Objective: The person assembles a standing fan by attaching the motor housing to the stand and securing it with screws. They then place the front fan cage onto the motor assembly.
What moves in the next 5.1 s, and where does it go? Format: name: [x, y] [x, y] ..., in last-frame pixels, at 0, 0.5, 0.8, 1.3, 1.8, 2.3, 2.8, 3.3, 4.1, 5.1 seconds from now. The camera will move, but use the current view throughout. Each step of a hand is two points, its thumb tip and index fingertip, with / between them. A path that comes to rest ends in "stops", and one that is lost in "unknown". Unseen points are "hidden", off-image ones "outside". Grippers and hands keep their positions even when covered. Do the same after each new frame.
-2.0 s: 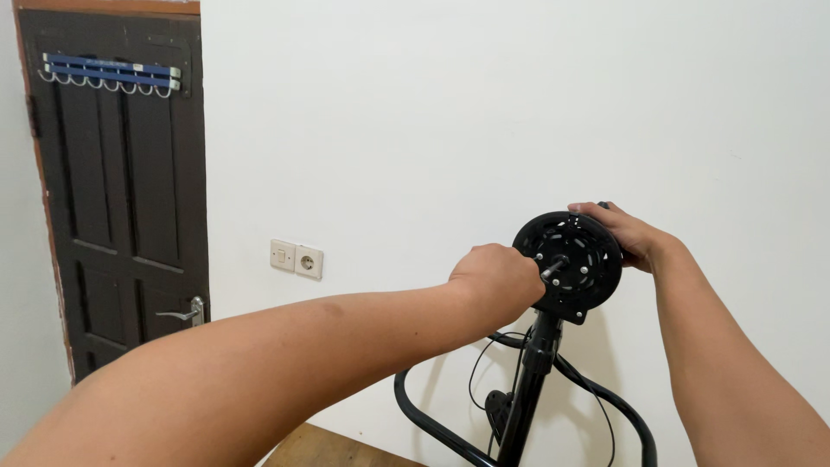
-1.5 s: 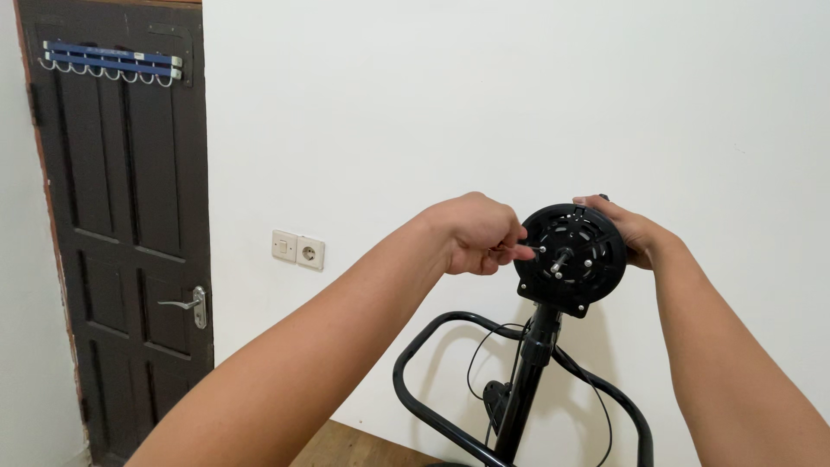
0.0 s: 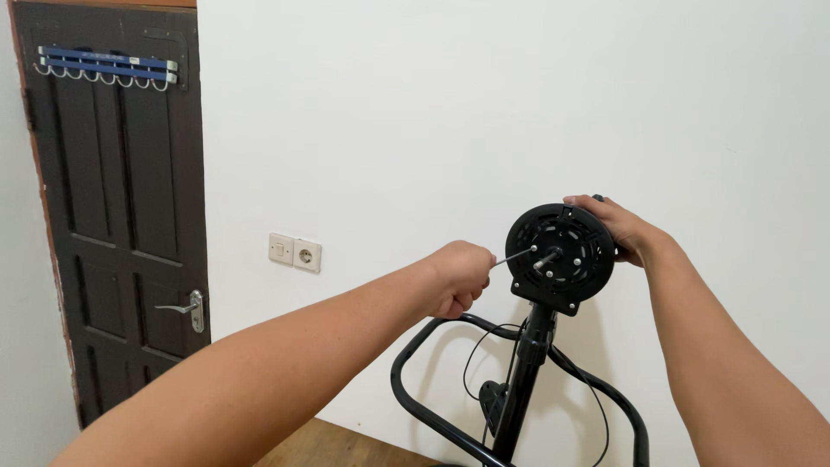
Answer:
black fan stand with motor housing: [525, 368] [525, 368] [525, 368] [525, 368] [525, 368] [525, 368] [525, 368] [525, 368] [525, 368] [472, 338]
long thin screwdriver: [503, 261] [525, 251] [508, 255] [516, 255] [524, 255] [524, 250] [521, 252] [519, 255] hidden hidden
small silver screw: [533, 248] [534, 249] [535, 247] [533, 253] [540, 252] [536, 251] [541, 251] [546, 250] hidden outside
left hand: [485, 261]/[482, 279] [478, 277]/[478, 286] [493, 263]/[486, 271] [482, 280]/[484, 286] [497, 265]/[506, 278] [491, 268]/[495, 269] [495, 258]/[487, 269] [511, 254]/[512, 271] [499, 267]/[491, 276] unknown
right hand: [570, 197]/[580, 215] [568, 201]/[572, 219] [569, 198]/[571, 220] [566, 205]/[583, 225] [581, 202]/[575, 213] [571, 200]/[587, 225] [575, 201]/[576, 221] [583, 201]/[577, 210] [574, 207]/[579, 222] [595, 212]/[607, 186]

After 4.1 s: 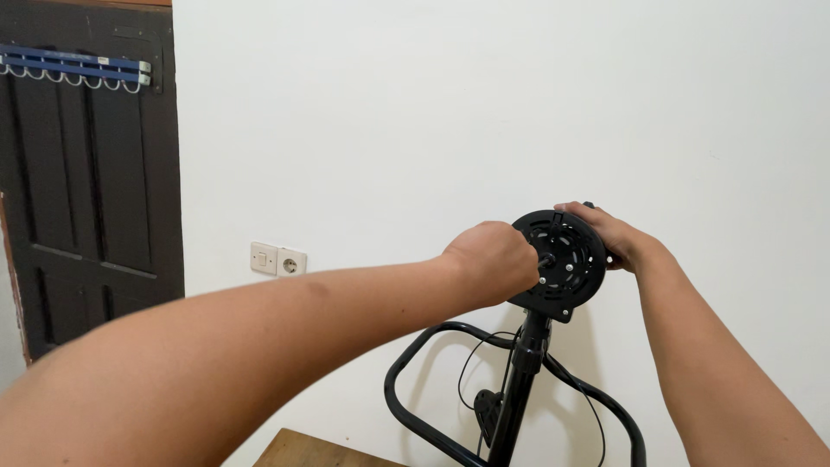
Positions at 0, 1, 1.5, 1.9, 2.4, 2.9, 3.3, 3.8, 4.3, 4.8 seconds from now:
black fan stand with motor housing: [523, 376] [474, 348] [463, 354] [478, 366] outside outside outside outside outside outside
long thin screwdriver: hidden hidden hidden hidden [394, 442] [407, 454] [413, 448] [398, 436] [393, 441] [392, 433]
right hand: [564, 205]/[566, 219] [587, 212]/[597, 185] [573, 237]/[604, 211] [658, 291]/[634, 294] outside outside outside outside outside outside

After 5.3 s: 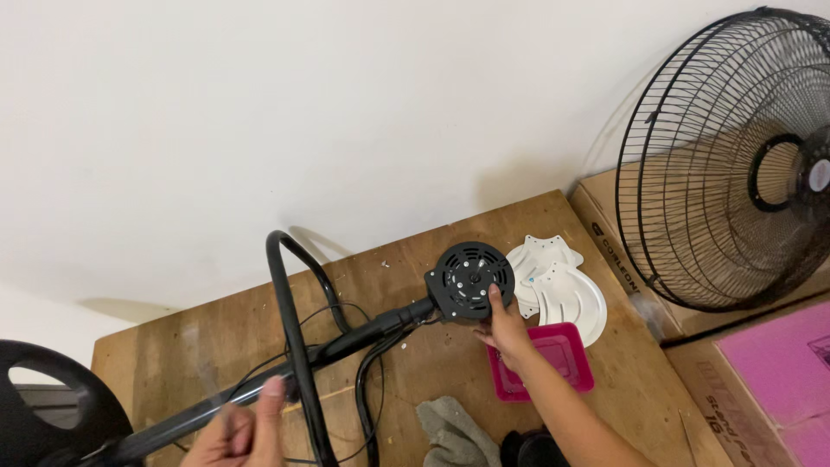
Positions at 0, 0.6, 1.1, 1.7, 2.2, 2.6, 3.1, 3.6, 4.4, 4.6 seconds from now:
black fan stand with motor housing: [337, 349] [320, 363] [320, 362] [319, 360] [316, 363] [320, 358] [330, 344] stops
long thin screwdriver: [214, 389] [411, 278] [410, 287] [406, 287] [404, 286] [390, 277] [450, 323] [490, 349] [481, 345] [453, 320]
small silver screw: hidden [528, 384] [528, 384] [528, 384] [528, 384] [528, 384] [528, 384] [528, 384] [529, 315] [509, 261]
left hand: [268, 393]/[250, 450] [422, 321]/[402, 295] [410, 330]/[399, 314] [413, 334]/[396, 315] [411, 335]/[394, 313] [410, 331]/[379, 302] [465, 347]/[458, 358] [503, 371]/[492, 378] [483, 376]/[484, 363] [456, 354]/[450, 342]
right hand: [494, 288]/[496, 286] [487, 291]/[497, 281] [491, 291]/[492, 285] [495, 302]/[495, 272] [489, 301]/[485, 278] [485, 287]/[493, 276] [524, 315]/[527, 314] [548, 374]/[539, 365] [531, 319]/[528, 315] [515, 267]/[509, 263]

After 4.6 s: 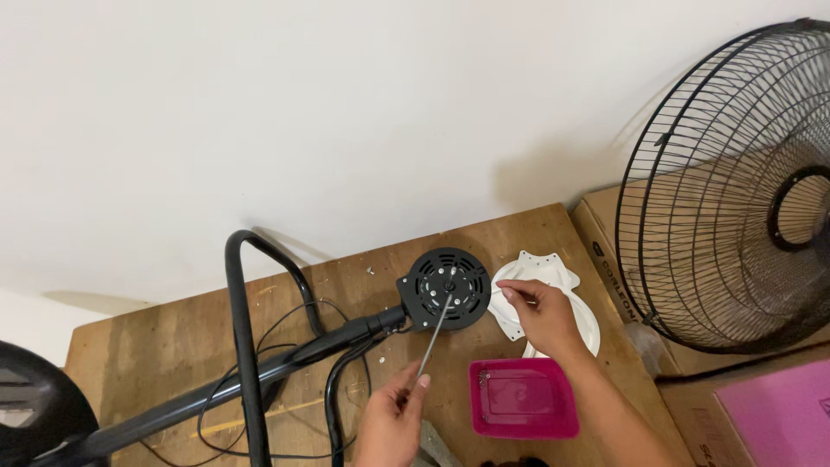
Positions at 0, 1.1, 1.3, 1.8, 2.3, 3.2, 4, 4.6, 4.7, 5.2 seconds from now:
black fan stand with motor housing: [298, 357] [298, 357] [298, 357] [289, 360] [288, 361] [259, 371] [272, 366] stops
long thin screwdriver: [431, 345] [366, 260] [372, 267] [386, 291] [392, 296] hidden hidden hidden hidden hidden
small silver screw: [499, 284] [459, 271] [460, 271] [457, 272] [456, 274] [456, 274] hidden hidden hidden hidden
left hand: [428, 385]/[425, 368] [390, 297]/[363, 301] [392, 316]/[358, 301] [401, 336]/[364, 315] [397, 338]/[366, 314] [444, 224]/[429, 227] [464, 244]/[452, 239] [454, 247]/[453, 239] [450, 245]/[447, 236] [464, 245]/[464, 231]
right hand: [505, 292]/[500, 286] [466, 275]/[463, 273] [467, 276]/[467, 271] [465, 278]/[466, 275] [464, 276]/[475, 256] [442, 304]/[481, 258] stops

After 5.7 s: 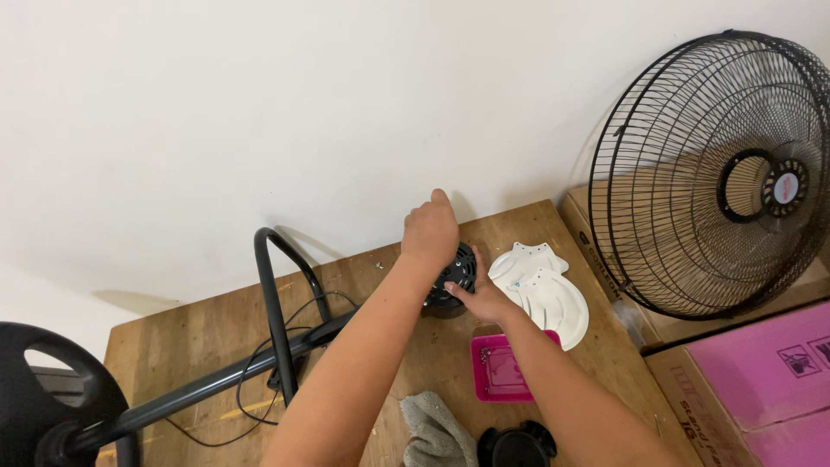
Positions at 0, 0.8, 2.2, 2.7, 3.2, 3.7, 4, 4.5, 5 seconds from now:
black fan stand with motor housing: [301, 344] [298, 344] [301, 344] [312, 336] stops
left hand: [442, 221]/[439, 210] [444, 218]/[435, 214] [460, 231]/[460, 228] [455, 218]/[454, 218] [474, 224]/[474, 228] [453, 206]/[456, 206] [463, 215]/[461, 211] [467, 220]/[467, 216] [454, 208]/[458, 207]

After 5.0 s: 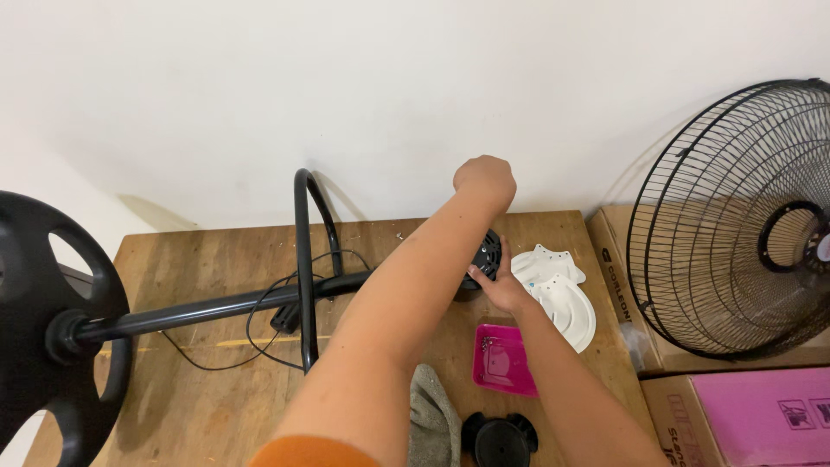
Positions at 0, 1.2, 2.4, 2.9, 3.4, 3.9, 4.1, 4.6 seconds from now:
black fan stand with motor housing: [324, 288] [301, 297] [286, 301] [282, 303] [283, 304] [284, 299] [285, 299] [279, 302]
left hand: [490, 195]/[494, 195] [466, 213]/[468, 216] [495, 220]/[491, 220] [490, 220]/[489, 219] [511, 221]/[509, 223] [482, 214]/[480, 219] [493, 216]/[490, 218] [492, 201]/[491, 202]

